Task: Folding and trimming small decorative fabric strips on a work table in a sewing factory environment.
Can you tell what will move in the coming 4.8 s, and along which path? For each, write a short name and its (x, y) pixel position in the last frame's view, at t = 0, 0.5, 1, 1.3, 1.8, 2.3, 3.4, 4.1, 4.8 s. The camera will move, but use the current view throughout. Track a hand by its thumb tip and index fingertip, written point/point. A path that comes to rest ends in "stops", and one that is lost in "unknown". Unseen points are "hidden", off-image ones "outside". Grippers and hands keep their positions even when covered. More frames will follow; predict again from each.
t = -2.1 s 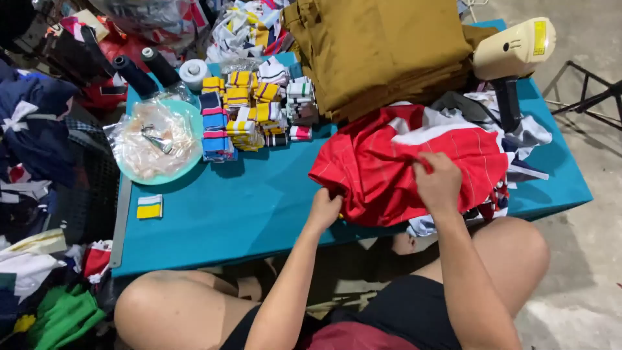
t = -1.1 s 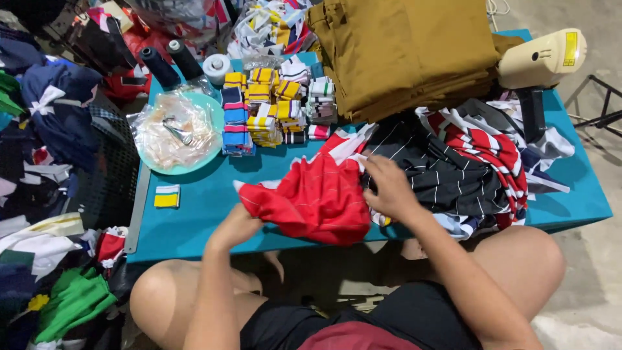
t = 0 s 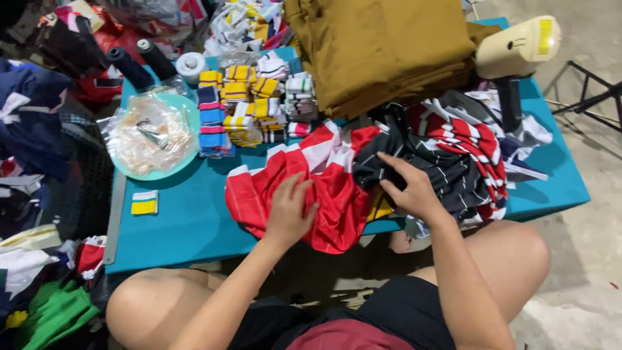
black pinstriped fabric: (423, 165) (438, 168) (396, 160) (388, 164) (408, 166) (420, 137) (439, 142) stops
red fabric with bold white and black stripes: (471, 146) (463, 133) (429, 153) (423, 153) (437, 141) (438, 109) (452, 113) stops
light blue fabric: (420, 227) (420, 227) (420, 227) (420, 227) (420, 227) (460, 162) (516, 172) (473, 202) (477, 203)
navy pinstriped fabric: hidden hidden (464, 120) (447, 116) (479, 96) stops
left hand: (315, 204)/(311, 180) (395, 190)/(393, 149) (386, 167)/(380, 161) (386, 166)/(381, 156) (383, 160)/(380, 156) (401, 170)/(378, 159) (432, 192)/(428, 189) (445, 184)/(452, 181) (453, 187)/(463, 176)
right hand: (381, 182)/(377, 156) (449, 170)/(490, 149) (419, 165)/(418, 144) (406, 172)/(404, 134) (449, 198)/(462, 204) (501, 151)/(491, 152) (541, 170)/(564, 164) (459, 202)/(473, 186) (475, 213)/(497, 185)

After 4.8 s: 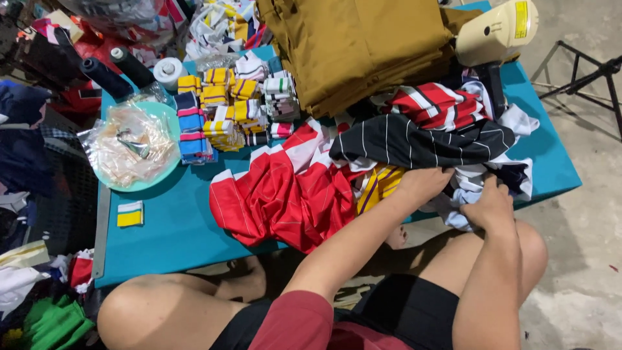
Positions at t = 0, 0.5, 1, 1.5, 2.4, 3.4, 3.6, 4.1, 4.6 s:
black pinstriped fabric: (418, 142) (418, 142) (418, 142) (418, 142) (395, 140) (452, 129) (447, 130) (407, 119) (407, 119)
light blue fabric: (465, 197) (504, 172) (456, 154) (426, 171) (362, 161) (408, 176) (403, 167) (390, 168) (390, 168)
navy pinstriped fabric: (510, 178) (513, 145) (511, 158) (406, 210) stops
large black tailor's scissors: hidden (449, 202) (432, 203) (279, 209) (229, 230) (227, 232) (226, 232) (225, 232) (247, 226)
left hand: (442, 181)/(452, 170) (423, 195)/(448, 174) (442, 204)/(438, 185) (260, 181)/(280, 198) (191, 210)/(216, 222) (194, 213)/(218, 226) (194, 212)/(219, 227) (195, 213)/(219, 229) (202, 226)/(245, 212)
right hand: (464, 207)/(486, 179) (528, 180)/(536, 150) (449, 179)/(459, 144) (422, 183)/(417, 158) (362, 183)/(356, 127) (404, 151)/(410, 122) (400, 159)/(403, 111) (295, 266)/(285, 224) (286, 259)/(292, 255)

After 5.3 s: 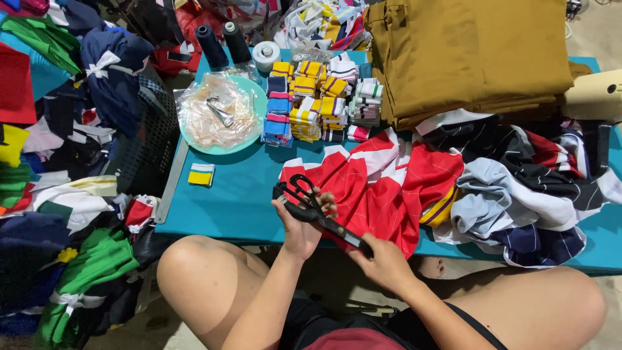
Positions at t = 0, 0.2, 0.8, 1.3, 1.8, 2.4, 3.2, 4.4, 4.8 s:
large black tailor's scissors: (321, 216) (335, 214) (369, 264) (370, 248) (351, 231) (362, 226) (325, 239) (413, 196) (474, 171)
left hand: (273, 201)/(319, 191) (280, 206)/(324, 181) (368, 289)/(367, 260) (375, 269)/(368, 266) (368, 239)/(356, 244) (368, 235)/(367, 237) (320, 211)/(336, 226) (327, 214)/(346, 220) (344, 223)/(355, 241)
right hand: (351, 253)/(361, 250) (381, 243)/(389, 238) (422, 244)/(428, 237) (526, 242)/(557, 301) (377, 267)/(374, 249) (373, 270)/(363, 247) (346, 276)/(340, 250) (420, 240)/(425, 203) (512, 206)/(498, 170)

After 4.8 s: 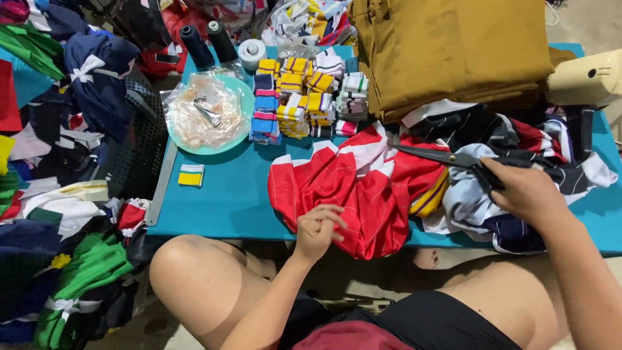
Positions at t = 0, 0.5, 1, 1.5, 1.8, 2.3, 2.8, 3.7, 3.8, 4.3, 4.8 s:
red pinstriped fabric with white edging: (350, 190) (350, 190) (350, 190) (350, 190) (346, 195) (346, 196) (353, 182) (351, 183) (350, 185) (374, 181) (381, 177)
large black tailor's scissors: (459, 161) (452, 171) (449, 182) stops
left hand: (333, 219)/(345, 235) (358, 240)/(361, 224) (357, 245)/(360, 226) (358, 248)/(360, 233) (250, 180)/(253, 176) (237, 161)/(233, 156) (313, 202)/(308, 196) (307, 206)/(310, 175) (307, 203)/(313, 178) (314, 191)/(300, 208) (346, 190)/(336, 199)
right hand: (499, 195)/(483, 159) (481, 185)/(482, 168) unknown

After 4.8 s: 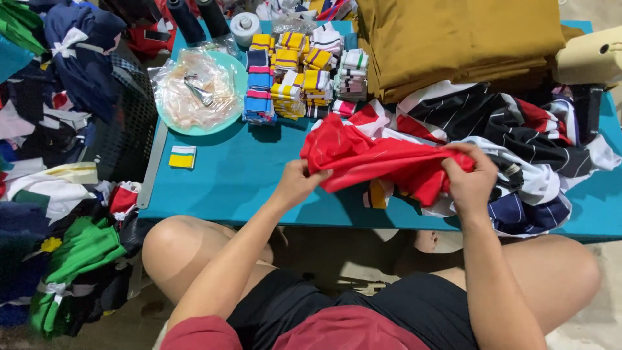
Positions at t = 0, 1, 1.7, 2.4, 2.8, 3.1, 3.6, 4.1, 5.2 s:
red pinstriped fabric with white edging: (379, 158) (371, 177) (350, 178) (388, 171) (378, 180) (355, 195) (371, 195) (424, 174) (386, 156)
cream fabric with yellow trim: (379, 193) (379, 193) (379, 193) (379, 193) (379, 193) (379, 193) (379, 193) hidden (435, 179)
left hand: (343, 172)/(332, 182) (318, 209)/(313, 214) (334, 172)/(328, 177) (342, 200)/(342, 189) (325, 223)/(316, 224) (357, 175)/(349, 155) (377, 172)/(372, 172) (403, 204)/(376, 157) (365, 169)/(359, 153)
right hand: (442, 160)/(443, 146) (425, 176)/(410, 167) (357, 206)/(349, 201) (436, 162)/(439, 155) (418, 192)/(437, 147) (387, 207)/(382, 189) (378, 212)/(397, 151) (396, 185)/(405, 151) (429, 196)/(427, 178)

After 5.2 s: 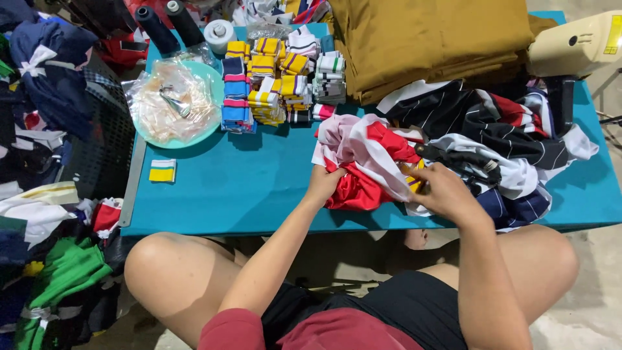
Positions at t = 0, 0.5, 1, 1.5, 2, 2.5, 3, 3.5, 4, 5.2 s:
red pinstriped fabric with white edging: (362, 160) (361, 159) (379, 183) (375, 198) (365, 192) (365, 192) (357, 179) (485, 140) (459, 138) (458, 140)
long yellow and white fabric strip: hidden hidden (411, 148) (389, 153) (392, 150) (233, 153) (237, 169) (258, 180) (264, 182) (354, 227)
cream fabric with yellow trim: (416, 178) (433, 167) (435, 168) (468, 162) (460, 168) stops
left hand: (347, 172)/(341, 156) (342, 167)/(336, 154) (378, 199)/(381, 178) (365, 170)/(361, 145) (376, 165)/(377, 159) (182, 148)/(196, 149) (262, 168)/(260, 177) (293, 199)/(293, 199) (307, 204)/(309, 202) (359, 250)/(366, 213)
right hand: (411, 195)/(408, 178) (452, 156)/(448, 152) (448, 164)/(442, 160) (515, 150)/(514, 142) (396, 184)/(400, 151) (342, 224)/(339, 167) (370, 179)/(362, 158) (517, 135)/(544, 122) (395, 159)/(406, 138) (389, 239)/(372, 230)

